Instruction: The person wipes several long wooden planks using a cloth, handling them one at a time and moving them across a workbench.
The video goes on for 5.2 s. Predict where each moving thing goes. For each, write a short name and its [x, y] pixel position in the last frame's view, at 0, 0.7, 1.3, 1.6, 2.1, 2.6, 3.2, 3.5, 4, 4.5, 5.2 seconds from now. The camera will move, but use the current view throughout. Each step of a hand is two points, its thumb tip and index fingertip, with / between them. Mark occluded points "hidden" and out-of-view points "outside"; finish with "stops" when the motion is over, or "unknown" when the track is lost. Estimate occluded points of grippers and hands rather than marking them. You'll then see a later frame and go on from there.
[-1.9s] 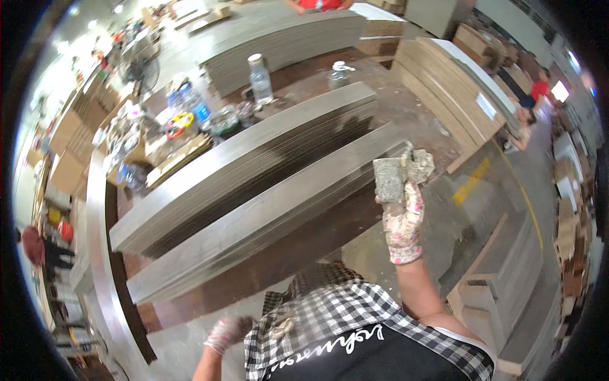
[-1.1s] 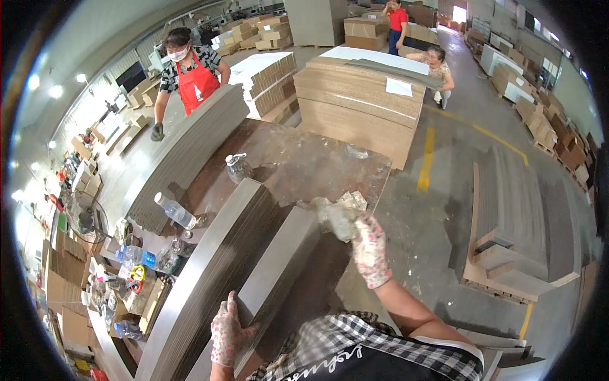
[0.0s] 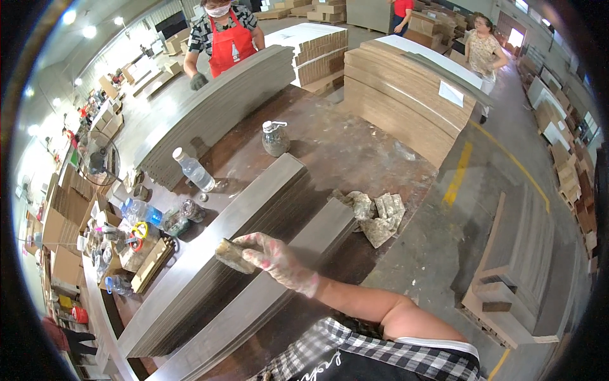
grey sanding block: [234, 256] [233, 260] [233, 263] [243, 259] [167, 338] [142, 372] [141, 373] [155, 364] [144, 374] [152, 361] [168, 356]
left hand: [264, 348]/[260, 342] [274, 341]/[272, 334] [280, 367]/[278, 363] outside [211, 367]/[196, 355] [215, 369]/[208, 359] [215, 371]/[211, 364] [218, 373]/[214, 364] [224, 375]/[220, 366] [218, 378]/[215, 371] [213, 377]/[213, 374]
right hand: [243, 252]/[235, 245] [242, 258]/[233, 248] [243, 260]/[235, 248] [254, 252]/[243, 240] [171, 341]/[162, 324] [142, 377]/[139, 364] [143, 376]/[138, 365] [158, 366]/[151, 354] [146, 377]/[141, 365] [156, 365]/[149, 353] [174, 362]/[166, 348]

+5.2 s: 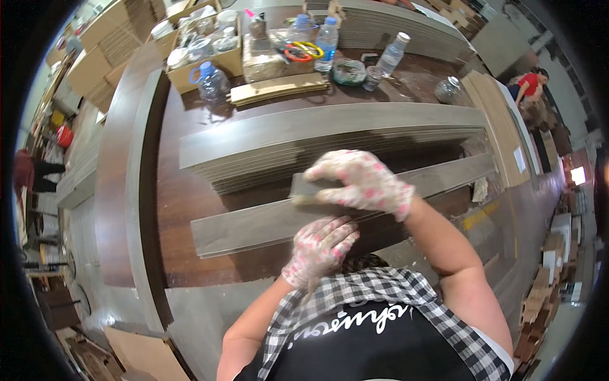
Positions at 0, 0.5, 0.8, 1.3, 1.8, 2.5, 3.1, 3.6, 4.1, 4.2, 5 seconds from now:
grey sanding block: [308, 189] [355, 178] [415, 160] [458, 152] [485, 151] [490, 178] [460, 191] [449, 194] [305, 246] [250, 267] [209, 251]
left hand: [345, 240]/[357, 234] [338, 241]/[347, 235] [378, 228]/[392, 220] [406, 204]/[415, 196] [399, 202]/[408, 196] [399, 200]/[409, 194] [400, 203]/[414, 193] [354, 259]/[363, 252] [281, 301]/[286, 290] [270, 305]/[276, 293] [269, 308]/[275, 296]
right hand: [321, 199]/[315, 177] [363, 189]/[360, 170] [421, 169]/[417, 153] [461, 155]/[458, 147] [485, 150]/[485, 146] [488, 183]/[496, 179] [456, 203]/[466, 190] [443, 204]/[458, 195] [300, 265]/[311, 242] [254, 287]/[253, 263] [227, 268]/[216, 252]

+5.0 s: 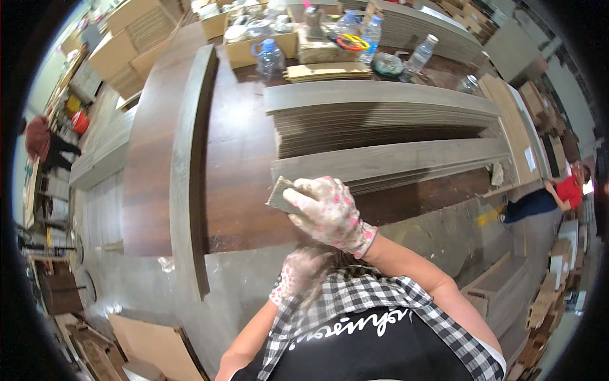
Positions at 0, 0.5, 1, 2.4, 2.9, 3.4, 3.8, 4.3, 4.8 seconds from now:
grey sanding block: [283, 195] [351, 182] [443, 164] [522, 147] [471, 126] [473, 125] [473, 128] [472, 127] [431, 130]
stained crumpled cloth: [496, 174] [496, 174] [496, 174] [456, 171] [417, 153] [215, 183] [217, 206] [401, 160] [423, 149]
left hand: [323, 269]/[330, 255] [334, 260]/[347, 246] [372, 232]/[382, 224] [493, 170]/[489, 163] [442, 170]/[447, 145] [221, 199]/[212, 168] [220, 193]/[220, 175] [450, 173]/[444, 140] [390, 150]/[383, 147]
right hand: [297, 215]/[293, 193] [357, 203]/[363, 182] [441, 179]/[452, 164] [525, 160]/[526, 147] [476, 132]/[477, 118] [479, 130]/[482, 120] [478, 133]/[482, 124] [475, 133]/[482, 122] [423, 146]/[446, 112]

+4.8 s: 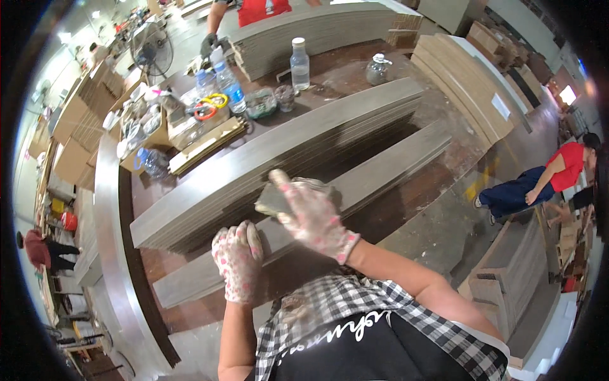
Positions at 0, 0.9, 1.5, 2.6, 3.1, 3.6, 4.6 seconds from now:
grey sanding block: [273, 200] [441, 114] [467, 114] [465, 107] [351, 162] [203, 256] [271, 214]
stained crumpled cloth: [316, 194] [452, 135] [454, 132] [455, 131] [301, 253] [229, 305] [220, 301]
long grey wooden plank: [309, 211] [309, 211] [321, 195] [320, 210] [313, 214] stops
left hand: [250, 231]/[247, 226] [252, 238]/[248, 225] [261, 257]/[245, 215] [294, 247]/[268, 212] [282, 259]/[270, 238] [258, 308]/[248, 288] [240, 310]/[234, 293]
right hand: [279, 216]/[278, 172] [442, 118]/[445, 102] [469, 121]/[485, 111] [461, 115]/[474, 102] [361, 172]/[352, 146] [214, 260]/[199, 242] [279, 227]/[268, 203]

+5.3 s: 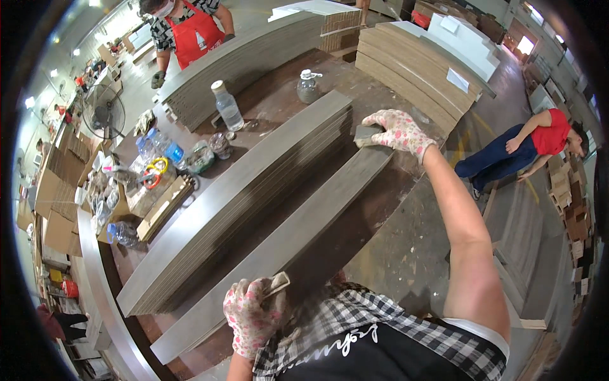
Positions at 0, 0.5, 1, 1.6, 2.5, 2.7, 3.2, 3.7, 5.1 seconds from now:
grey sanding block: [368, 135] [379, 127] [411, 155] [387, 173] [164, 364] [176, 354] [364, 193] [307, 188] [264, 219]
stained crumpled cloth: [273, 289] [270, 285] [269, 285] [279, 305] outside [218, 377] [254, 338] [220, 293] [151, 342]
left hand: [278, 296]/[265, 288] [280, 281]/[261, 283] [275, 281]/[259, 286] [288, 300]/[272, 309] outside/[215, 379] [219, 374]/[213, 376] [259, 332]/[245, 342] [228, 289]/[215, 277] [162, 343]/[150, 339]
right hand: [354, 150]/[358, 130] [384, 131]/[383, 116] [415, 163]/[416, 143] [383, 185]/[396, 161] [179, 371]/[160, 362] [192, 361]/[170, 350] [366, 203]/[370, 180] [320, 196]/[322, 164] [270, 228]/[269, 192]

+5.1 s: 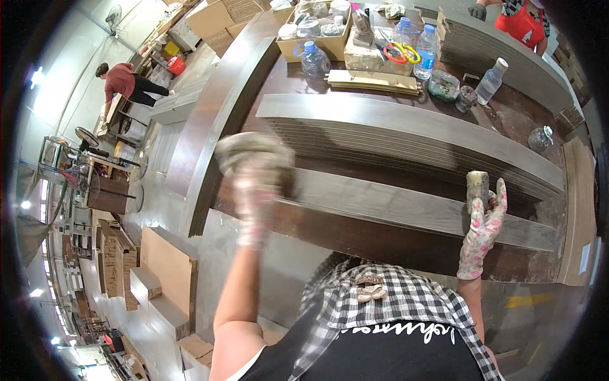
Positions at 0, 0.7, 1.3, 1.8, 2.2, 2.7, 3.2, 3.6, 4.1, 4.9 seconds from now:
grey sanding block: [478, 190] [486, 193] [422, 167] [490, 192] [569, 230] [406, 173] [564, 228] [577, 209] [544, 165] [489, 158]
stained crumpled cloth: [257, 160] [443, 192] [450, 205] [510, 221] [552, 242] [451, 197] [554, 242] [556, 220] [509, 190] [454, 191]
long grey wooden plank: [381, 198] [381, 198] [381, 198] [381, 198] [381, 198] [381, 198] [448, 217] [412, 210] [216, 128] [234, 117]
left hand: [269, 172]/[260, 156] [442, 226]/[449, 209] [371, 171]/[372, 159] [362, 183]/[362, 178] [356, 177]/[354, 176] [345, 162]/[351, 165] [361, 177]/[362, 166] [405, 226]/[418, 185] [212, 173]/[187, 156] [234, 134]/[215, 130]
right hand: [476, 201]/[499, 180] [485, 203]/[509, 187] [430, 182]/[464, 154] [495, 203]/[524, 179] [568, 231]/[577, 232] [403, 189]/[427, 146] [563, 226]/[577, 222] [578, 217]/[588, 211] [551, 192]/[568, 170] [497, 173]/[513, 153]

